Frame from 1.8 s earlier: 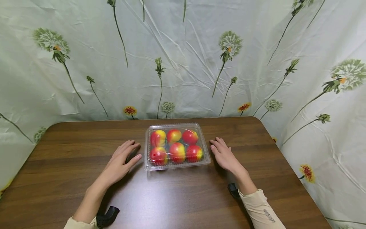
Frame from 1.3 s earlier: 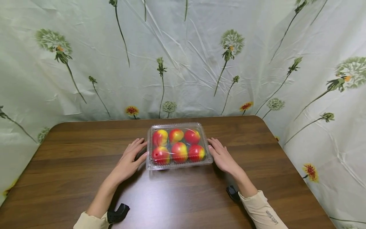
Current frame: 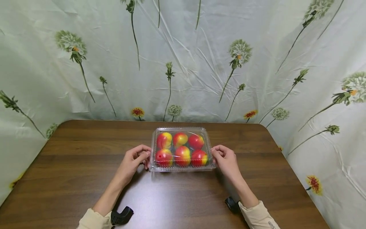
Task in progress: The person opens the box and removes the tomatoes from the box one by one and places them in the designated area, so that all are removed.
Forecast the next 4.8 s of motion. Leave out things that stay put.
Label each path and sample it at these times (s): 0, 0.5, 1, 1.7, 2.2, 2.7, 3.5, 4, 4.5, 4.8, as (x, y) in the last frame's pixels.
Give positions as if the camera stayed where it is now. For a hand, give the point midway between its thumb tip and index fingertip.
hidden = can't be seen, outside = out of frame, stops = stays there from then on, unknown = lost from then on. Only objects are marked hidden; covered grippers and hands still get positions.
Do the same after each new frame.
left hand: (149, 154) (149, 157) (148, 161) (150, 164) (150, 166) (148, 166) stops
right hand: (210, 152) (209, 151) (208, 151) (208, 151) (208, 151) (209, 150) (211, 147) (215, 142) (217, 141) (213, 141)

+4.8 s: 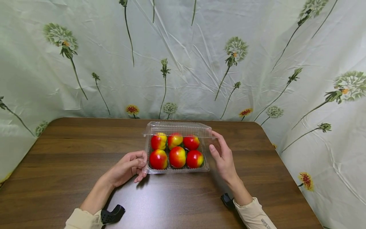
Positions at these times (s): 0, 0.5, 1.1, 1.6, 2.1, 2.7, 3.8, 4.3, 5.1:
right hand: (209, 140) (207, 141) (207, 137) (207, 130) (205, 127) (204, 128) (200, 133) (198, 134) (197, 136)

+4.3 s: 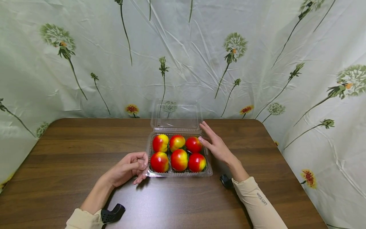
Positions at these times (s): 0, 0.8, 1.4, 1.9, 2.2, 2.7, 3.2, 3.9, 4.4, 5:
left hand: (142, 169) (142, 169) (142, 168) (143, 168) (143, 168) (144, 165) (143, 155) (146, 150) stops
right hand: (198, 132) (197, 135) (198, 135) (198, 134) (198, 134) (200, 133) (202, 136) (203, 152) (196, 161) (196, 162)

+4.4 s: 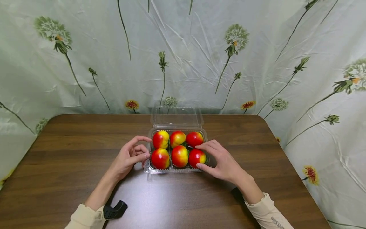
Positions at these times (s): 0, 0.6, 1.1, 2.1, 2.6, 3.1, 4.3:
red and yellow tomato: (197, 158) (197, 159) (197, 159) (200, 152) (205, 147) (213, 140) (220, 124)
right hand: (195, 158) (196, 159) (193, 160) (200, 150) (205, 145) (211, 139) (217, 122)

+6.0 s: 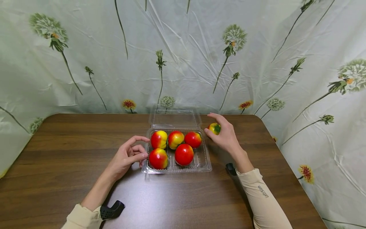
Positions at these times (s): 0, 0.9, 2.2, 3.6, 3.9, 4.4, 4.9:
red and yellow tomato: (193, 139) (193, 139) (194, 139) (202, 126) (203, 125) (208, 122) (216, 119)
right hand: (206, 123) (193, 137) (190, 140) (199, 125) (201, 124) (204, 121) (210, 117)

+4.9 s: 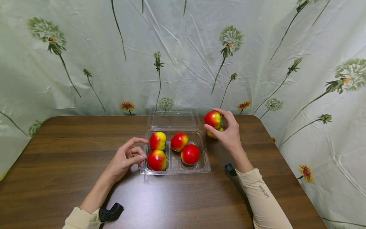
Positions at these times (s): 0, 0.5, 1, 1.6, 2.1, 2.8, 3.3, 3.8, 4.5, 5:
red and yellow tomato: (214, 120) (224, 116) (234, 117) (233, 126) (232, 129) stops
right hand: (208, 118) (219, 113) (230, 115) (230, 125) (229, 128) (228, 127) (227, 124) (220, 122) (201, 140) (193, 149)

